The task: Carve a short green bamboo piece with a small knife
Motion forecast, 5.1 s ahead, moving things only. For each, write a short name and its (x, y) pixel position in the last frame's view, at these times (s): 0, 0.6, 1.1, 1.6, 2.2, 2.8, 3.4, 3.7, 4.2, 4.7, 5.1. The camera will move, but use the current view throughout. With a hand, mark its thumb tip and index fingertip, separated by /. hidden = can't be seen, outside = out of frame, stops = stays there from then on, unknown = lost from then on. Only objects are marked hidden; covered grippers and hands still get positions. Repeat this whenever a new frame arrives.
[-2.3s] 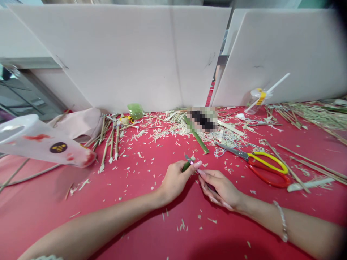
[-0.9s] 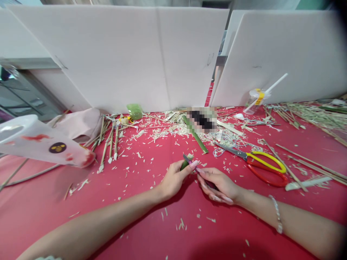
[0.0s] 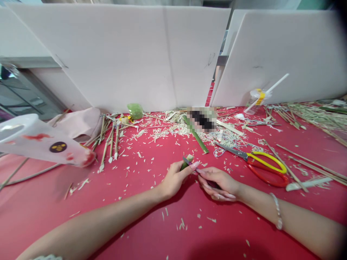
small purple-handled knife: (199, 173) (199, 173) (198, 173) (204, 166) (204, 165) (200, 170) (199, 174) stops
left hand: (199, 162)/(189, 174) (199, 163)/(188, 175) (198, 163)/(189, 174) (197, 162)/(192, 167) (194, 160)/(192, 166) (195, 160)/(192, 169) (197, 162)/(189, 168) stops
right hand: (199, 171)/(205, 186) (199, 169)/(204, 185) (199, 170)/(204, 187) (202, 163)/(204, 178) (203, 163)/(203, 177) (199, 167)/(200, 182) (198, 169)/(200, 189) (198, 171)/(202, 190) (197, 170)/(203, 187) stops

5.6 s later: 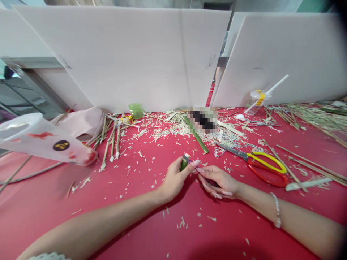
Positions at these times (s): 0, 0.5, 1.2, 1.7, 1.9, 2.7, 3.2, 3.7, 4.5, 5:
short green bamboo piece: (184, 164) (184, 164) (184, 163) (184, 165) (184, 164) (185, 165) (185, 164) (184, 164) (184, 163) (191, 171)
small purple-handled knife: (199, 172) (200, 173) (199, 171) (199, 175) (199, 173) (199, 172) (200, 172) (200, 171) (202, 168) (204, 166)
left hand: (197, 161)/(187, 169) (197, 162)/(186, 170) (197, 162)/(184, 171) (196, 163)/(185, 170) (197, 162)/(186, 169) (198, 162)/(188, 170) (199, 163)/(190, 170) (199, 162)/(185, 171) (196, 160)/(188, 169) (203, 173)/(197, 178)
right hand: (199, 169)/(204, 185) (200, 169)/(207, 185) (198, 167)/(202, 184) (198, 170)/(206, 188) (198, 169)/(205, 185) (199, 169)/(205, 185) (199, 169)/(206, 184) (200, 168)/(205, 184) (201, 164)/(204, 180) (202, 161)/(202, 178)

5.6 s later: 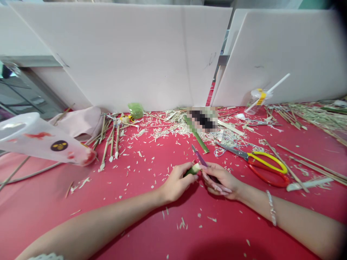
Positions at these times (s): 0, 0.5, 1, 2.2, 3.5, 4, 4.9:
short green bamboo piece: (192, 170) (187, 161) stops
small purple-handled knife: (205, 165) (207, 164) (205, 171) (203, 172) stops
left hand: (199, 176)/(194, 179) (197, 160)/(190, 165) (200, 164)/(192, 170) (199, 161)/(199, 171) (198, 162)/(192, 170) (198, 162)/(192, 170) (198, 162)/(195, 170)
right hand: (200, 167)/(202, 176) (202, 162)/(208, 179) (202, 165)/(202, 179) (200, 164)/(199, 182) (198, 168)/(204, 186) (196, 169)/(203, 185) (197, 169)/(201, 190)

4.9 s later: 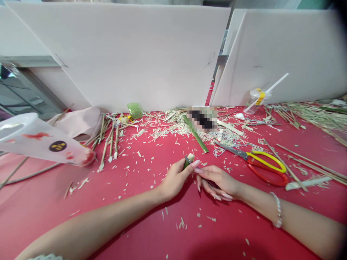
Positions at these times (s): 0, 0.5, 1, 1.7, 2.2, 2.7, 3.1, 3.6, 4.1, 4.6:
right hand: (196, 169)/(200, 190) (199, 172)/(211, 186) (198, 170)/(207, 185) (196, 169)/(205, 191) (197, 169)/(204, 189) (196, 168)/(201, 186) (197, 167)/(200, 185) (198, 166)/(200, 184) (198, 167)/(203, 188) (198, 167)/(202, 186)

